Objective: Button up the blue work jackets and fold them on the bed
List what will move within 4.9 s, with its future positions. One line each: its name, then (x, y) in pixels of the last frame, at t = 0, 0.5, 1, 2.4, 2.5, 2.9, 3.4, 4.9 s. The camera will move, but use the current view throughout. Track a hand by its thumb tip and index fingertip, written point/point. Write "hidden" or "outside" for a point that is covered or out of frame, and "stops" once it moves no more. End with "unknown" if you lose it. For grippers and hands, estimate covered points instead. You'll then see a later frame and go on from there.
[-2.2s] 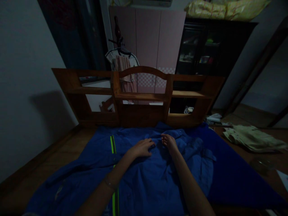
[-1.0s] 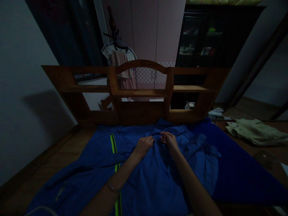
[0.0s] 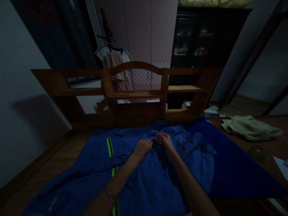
left hand: (151, 145)/(151, 146) (151, 146)/(152, 145) (148, 142)/(149, 139) (151, 144)/(151, 145) (151, 144)/(151, 145) (151, 144)/(153, 144) (153, 148)/(154, 146) (134, 130)/(132, 131)
right hand: (158, 135)/(156, 136) (157, 136)/(156, 138) (153, 141)/(151, 140) (157, 141)/(150, 137) (157, 141)/(150, 137) (156, 141)/(150, 142) (160, 140)/(154, 138) (167, 133)/(168, 131)

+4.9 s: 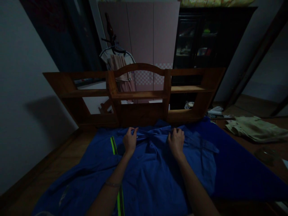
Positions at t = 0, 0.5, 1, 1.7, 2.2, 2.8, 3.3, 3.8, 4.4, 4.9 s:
left hand: (138, 130)/(136, 131) (154, 140)/(156, 136) (150, 140)/(156, 135) (150, 136)/(151, 133) (153, 140)/(155, 138) (154, 142)/(155, 140) (153, 140)/(155, 140) (153, 139)/(155, 140) (154, 140)/(157, 139) (153, 136)/(156, 137)
right hand: (170, 134)/(172, 131) (164, 132)/(162, 135) (162, 138)/(161, 137) unknown

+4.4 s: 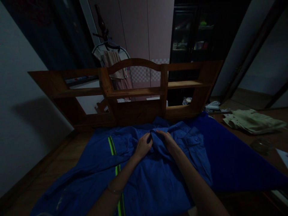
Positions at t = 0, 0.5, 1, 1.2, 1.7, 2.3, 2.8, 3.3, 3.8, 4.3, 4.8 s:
left hand: (153, 138)/(155, 137) (151, 134)/(154, 135) (146, 133)/(147, 131) (146, 133)/(148, 131) (147, 132)/(148, 133) (135, 128)/(137, 129) (149, 133)/(148, 128) (152, 135)/(154, 134) (152, 137)/(154, 134) (150, 136)/(152, 134) (150, 137)/(151, 134)
right hand: (157, 131)/(156, 131) (158, 130)/(157, 131) (159, 131)/(157, 131) (159, 130)/(158, 130) (160, 131)/(158, 132) (155, 135)/(155, 129) (154, 133)/(153, 134) (157, 132)/(159, 137) (156, 134)/(156, 140) (154, 134)/(153, 135) (153, 135)/(152, 136)

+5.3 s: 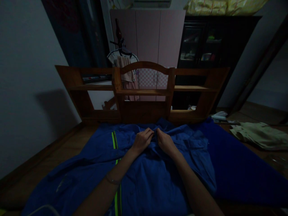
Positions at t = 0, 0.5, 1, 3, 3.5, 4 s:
lighter blue work jacket with thin green stripe: (142, 167) (143, 166) (141, 167) (140, 168) (135, 168) (120, 168)
left hand: (154, 135)/(156, 134) (152, 132)/(153, 134) (150, 130)/(151, 132) (150, 152)/(147, 136) (137, 149)/(137, 145) (111, 118)/(112, 115)
right hand: (158, 135)/(155, 134) (157, 137)/(155, 136) (155, 137)/(152, 134) (181, 127)/(183, 126) (172, 131)/(171, 130) (170, 147)/(168, 145)

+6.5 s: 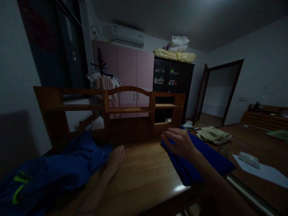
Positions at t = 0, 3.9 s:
dark royal blue work jacket with wide reflective stripes: (196, 157) (149, 194)
left hand: (124, 149)/(125, 150) (101, 160)/(96, 147)
right hand: (167, 143)/(167, 142) (178, 152)/(178, 151)

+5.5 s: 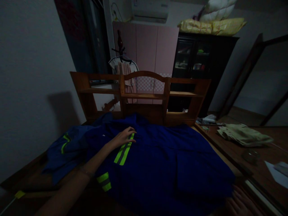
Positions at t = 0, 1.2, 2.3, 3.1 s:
dark royal blue work jacket with wide reflective stripes: (158, 165) (158, 156) (154, 146) (153, 146)
left hand: (135, 140)/(138, 132) (124, 129)/(124, 131) (130, 137)/(136, 136) (133, 136)/(138, 135)
right hand: (236, 188)/(231, 180) (145, 136)/(142, 135) (145, 137)/(141, 136) (139, 139)/(139, 136)

